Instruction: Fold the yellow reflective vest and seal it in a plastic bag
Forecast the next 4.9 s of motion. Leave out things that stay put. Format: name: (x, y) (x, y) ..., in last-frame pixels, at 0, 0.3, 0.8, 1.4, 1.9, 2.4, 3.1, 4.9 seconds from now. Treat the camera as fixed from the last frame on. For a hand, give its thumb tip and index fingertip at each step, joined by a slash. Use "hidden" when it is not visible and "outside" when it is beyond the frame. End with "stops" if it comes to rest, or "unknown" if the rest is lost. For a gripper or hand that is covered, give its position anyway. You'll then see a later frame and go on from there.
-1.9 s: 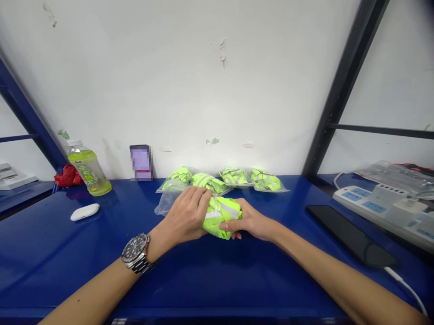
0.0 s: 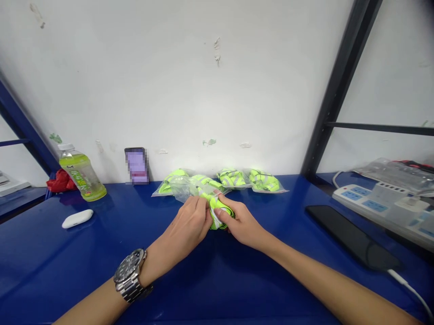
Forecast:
yellow reflective vest: (217, 209) (216, 207) (216, 204) (214, 223) (211, 224) (216, 227) (216, 212) (185, 223)
clear plastic zip bag: (190, 190) (189, 190) (188, 188) (169, 214) (172, 220) (175, 223) (191, 210) (192, 225)
left hand: (209, 212)/(208, 215) (207, 210)/(204, 218) (210, 215)/(209, 223) (202, 235)/(213, 203) (207, 235)/(221, 205) (211, 237)/(222, 196) (216, 229)/(220, 191) (221, 234)/(241, 210)
right hand: (216, 209)/(211, 193) (214, 213)/(209, 199) (213, 211)/(209, 203) (221, 238)/(213, 225) (211, 223)/(217, 228) (211, 235)/(213, 233) (215, 207)/(225, 222) (211, 230)/(204, 235)

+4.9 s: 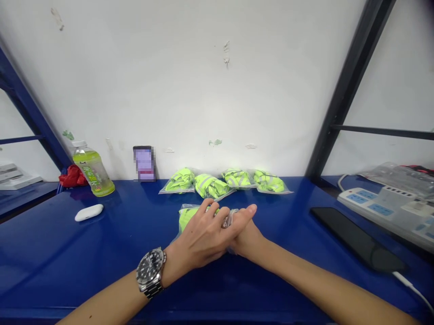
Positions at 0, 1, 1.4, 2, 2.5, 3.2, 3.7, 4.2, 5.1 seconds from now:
yellow reflective vest: (193, 219) (220, 203) (223, 206) (229, 210) (228, 210) (227, 209) (226, 211) (225, 213) (229, 212)
clear plastic zip bag: (200, 222) (220, 205) (223, 205) (229, 204) (228, 205) (227, 204) (227, 207) (225, 209) (230, 209)
left hand: (229, 232)/(250, 209) (205, 213)/(208, 202) (207, 191)/(203, 192) (217, 181)/(211, 182) (209, 177)/(205, 180) (205, 180)/(203, 184) (209, 186)/(210, 187) (203, 189)/(207, 193) (197, 197)/(210, 197)
right hand: (217, 227)/(210, 233) (241, 197)/(235, 195) (246, 192)/(245, 193) (251, 183)/(246, 184) (255, 180)/(256, 183) (252, 180)/(249, 183) (249, 183)/(247, 185) (239, 185)/(239, 189) (237, 186)/(233, 191)

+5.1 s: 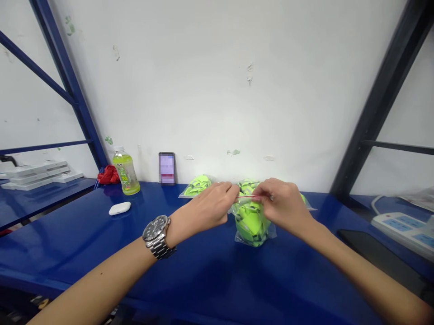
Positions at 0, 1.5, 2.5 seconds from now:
yellow reflective vest: (252, 222) (161, 209) (181, 190)
clear plastic zip bag: (253, 219) (162, 209) (182, 191)
bagged yellow vest: (197, 187) (197, 187) (219, 233)
left hand: (220, 203)/(233, 205) (164, 226)/(168, 199) (181, 199)/(189, 188)
right hand: (260, 197)/(255, 202) (209, 207)/(206, 197) (247, 246)/(227, 237)

